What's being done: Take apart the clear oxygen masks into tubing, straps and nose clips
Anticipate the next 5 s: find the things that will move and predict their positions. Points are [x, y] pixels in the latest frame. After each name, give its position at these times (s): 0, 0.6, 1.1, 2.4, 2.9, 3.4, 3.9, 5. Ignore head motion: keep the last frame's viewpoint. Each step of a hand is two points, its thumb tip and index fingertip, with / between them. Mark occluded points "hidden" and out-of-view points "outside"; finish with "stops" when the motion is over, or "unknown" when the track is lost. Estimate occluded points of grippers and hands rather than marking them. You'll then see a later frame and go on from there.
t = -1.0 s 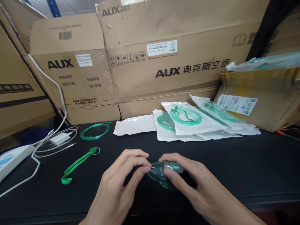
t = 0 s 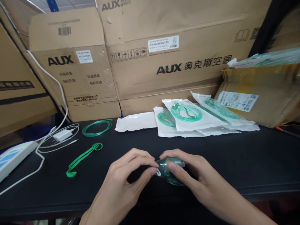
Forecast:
clear green oxygen mask: [170, 171] [168, 166] [171, 167] [166, 177] [170, 176] [165, 174] [169, 176] [168, 177]
metal nose clip: [158, 171] [156, 158] [161, 163] [167, 177] [181, 187] [169, 188] [167, 178] [165, 177]
left hand: [153, 167]/[159, 170] [154, 163]/[155, 169] [157, 165]/[161, 173] [167, 177]/[169, 177] [170, 190]/[171, 189] [171, 194]/[160, 189] unknown
right hand: [164, 163]/[156, 159] [164, 169]/[156, 152] [163, 172]/[155, 154] [170, 168]/[179, 173] [178, 171]/[183, 184] [169, 186]/[158, 157] [169, 200]/[167, 172] [168, 184]/[167, 179]

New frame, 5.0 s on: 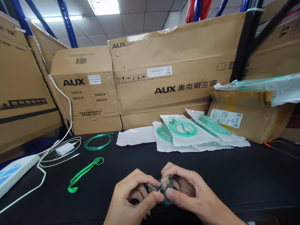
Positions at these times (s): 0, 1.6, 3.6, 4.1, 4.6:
clear green oxygen mask: [164, 189] [171, 201] [168, 195] [168, 194] [171, 213]
metal nose clip: [161, 187] [168, 199] [172, 216] [172, 215] [177, 223]
left hand: [164, 193]/[158, 188] [160, 206]/[169, 205] [165, 210]/[167, 211] [161, 211]/[167, 212] [161, 213]/[165, 215]
right hand: [164, 194]/[164, 191] [169, 219]/[180, 217] [177, 207]/outside [177, 207]/outside outside

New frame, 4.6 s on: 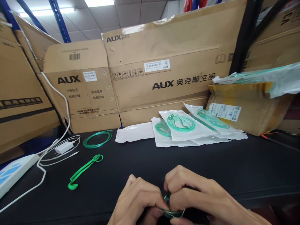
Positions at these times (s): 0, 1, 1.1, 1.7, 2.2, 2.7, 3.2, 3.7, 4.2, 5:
clear green oxygen mask: [169, 205] [159, 190] [156, 192] [162, 189] [162, 186] [162, 187] [161, 189] [157, 190] [158, 192] [160, 197]
metal nose clip: [174, 214] [158, 180] [154, 178] [159, 182] [159, 182] [160, 185] [162, 187] [161, 199] [161, 201] [169, 211]
left hand: [158, 206]/[163, 207] [154, 181]/[154, 187] [151, 178]/[152, 185] [156, 186]/[158, 177] [156, 189]/[159, 180] [160, 190]/[159, 186] [159, 189]/[157, 191] [158, 196]/[158, 199] [160, 201]/[162, 196] [157, 203]/[163, 208]
right hand: [172, 224]/[172, 221] [161, 195]/[152, 174] [162, 189]/[155, 183] [161, 186]/[162, 184] [160, 186]/[163, 190] [162, 193]/[166, 192] [162, 194]/[164, 194] [163, 197]/[167, 202] [165, 188]/[166, 200] [167, 200]/[168, 210]

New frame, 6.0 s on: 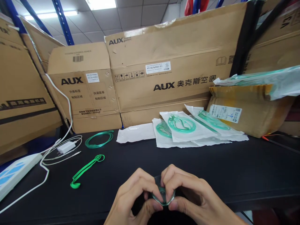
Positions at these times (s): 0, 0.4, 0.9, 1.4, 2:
metal nose clip: [165, 204] [167, 209] [165, 206] [165, 205] [167, 205]
left hand: [163, 202]/[163, 201] [163, 200]/[165, 207] [160, 198]/[163, 206] [161, 198]/[161, 205] [163, 202]/[160, 192]
right hand: [166, 203]/[170, 210] [170, 202]/[171, 217] [164, 197]/[169, 210] [163, 198]/[168, 209] [162, 205]/[167, 210]

